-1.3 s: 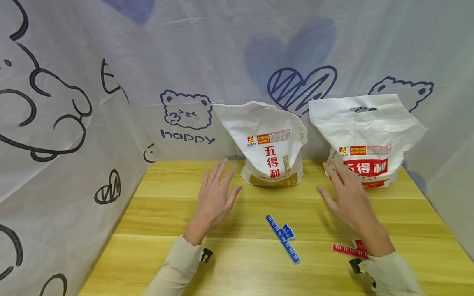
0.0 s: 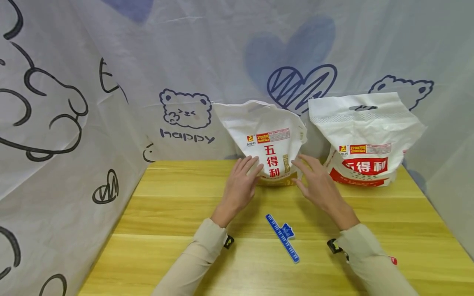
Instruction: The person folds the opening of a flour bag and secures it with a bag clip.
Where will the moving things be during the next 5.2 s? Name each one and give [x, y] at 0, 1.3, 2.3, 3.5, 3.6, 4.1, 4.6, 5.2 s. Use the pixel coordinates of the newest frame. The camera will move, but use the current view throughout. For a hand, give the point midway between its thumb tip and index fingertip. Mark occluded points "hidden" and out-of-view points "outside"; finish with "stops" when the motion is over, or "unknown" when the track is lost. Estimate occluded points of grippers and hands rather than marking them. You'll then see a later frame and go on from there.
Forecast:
white and gold flour bag: [268, 146] [267, 146] [267, 150] [263, 160] [263, 161] [263, 168] [262, 174] [262, 182]
left hand: [258, 169] [262, 169] [263, 172] [259, 183] [259, 184] [258, 191] [258, 197] [258, 205]
right hand: [289, 170] [280, 167] [281, 171] [278, 183] [278, 184] [278, 190] [278, 196] [280, 204]

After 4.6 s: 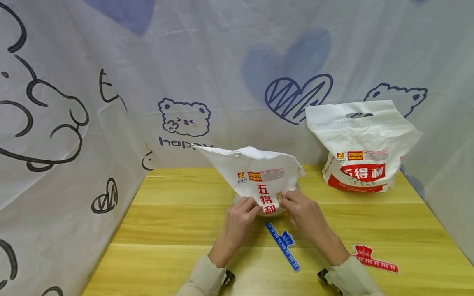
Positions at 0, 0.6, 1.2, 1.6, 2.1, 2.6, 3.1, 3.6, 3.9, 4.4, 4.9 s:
white and gold flour bag: [261, 181] [261, 189] [262, 196] [262, 195] [262, 192] [264, 193] stops
left hand: [257, 203] [257, 212] [257, 219] [257, 219] [256, 219] [259, 191] [262, 156] [245, 158] [243, 161] [251, 163] [242, 163]
right hand: [277, 202] [279, 211] [281, 219] [281, 219] [281, 217] [295, 195] [301, 175] [302, 179] [300, 181] [296, 185] [294, 180]

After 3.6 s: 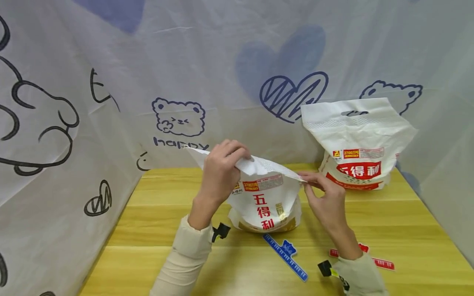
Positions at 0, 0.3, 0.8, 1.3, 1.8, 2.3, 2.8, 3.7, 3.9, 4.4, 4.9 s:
left hand: [239, 158] [238, 161] [246, 163] [237, 163] [234, 160] [231, 165] [234, 162] [233, 161] stops
right hand: [298, 178] [296, 181] [292, 184] [290, 179] [294, 178] [295, 178] [296, 178] [304, 192] [300, 203] [292, 223] [284, 237]

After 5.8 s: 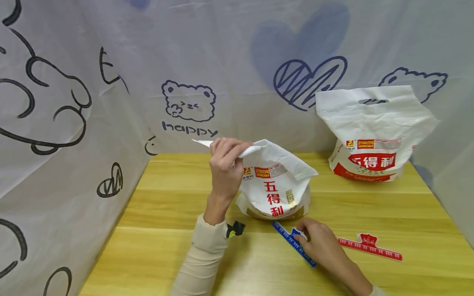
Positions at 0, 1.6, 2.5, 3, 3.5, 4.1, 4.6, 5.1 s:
blue bag clip: [294, 243] [313, 228] [319, 228] [324, 223] [327, 218] [331, 210] [335, 205] [338, 197]
right hand: [291, 229] [312, 223] [317, 223] [321, 219] [326, 214] [331, 206] [333, 202] [338, 193]

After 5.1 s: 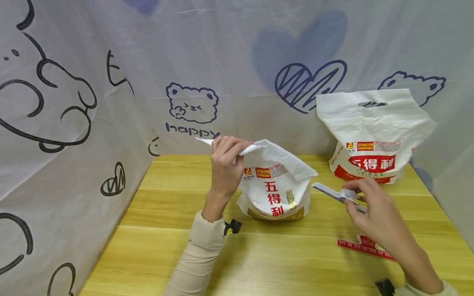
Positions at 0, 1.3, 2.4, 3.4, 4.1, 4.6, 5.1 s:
blue bag clip: [338, 197] [330, 167] [323, 158] [318, 156] [317, 153] [315, 152] [311, 153]
right hand: [338, 193] [333, 165] [326, 155] [323, 151] [322, 149] [321, 148] [316, 148]

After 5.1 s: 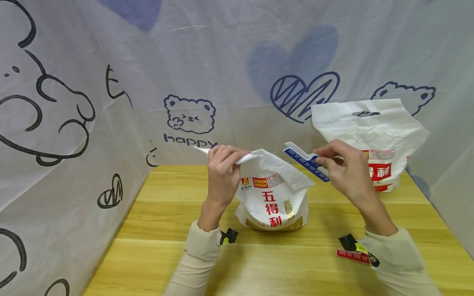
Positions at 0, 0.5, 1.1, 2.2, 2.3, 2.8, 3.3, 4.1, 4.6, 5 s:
blue bag clip: [307, 161] [301, 163] [296, 165] [289, 168] [288, 168] [285, 169] stops
right hand: [312, 156] [306, 157] [301, 159] [294, 161] [293, 161] [290, 162] [289, 162] [288, 162] [288, 162] [293, 165]

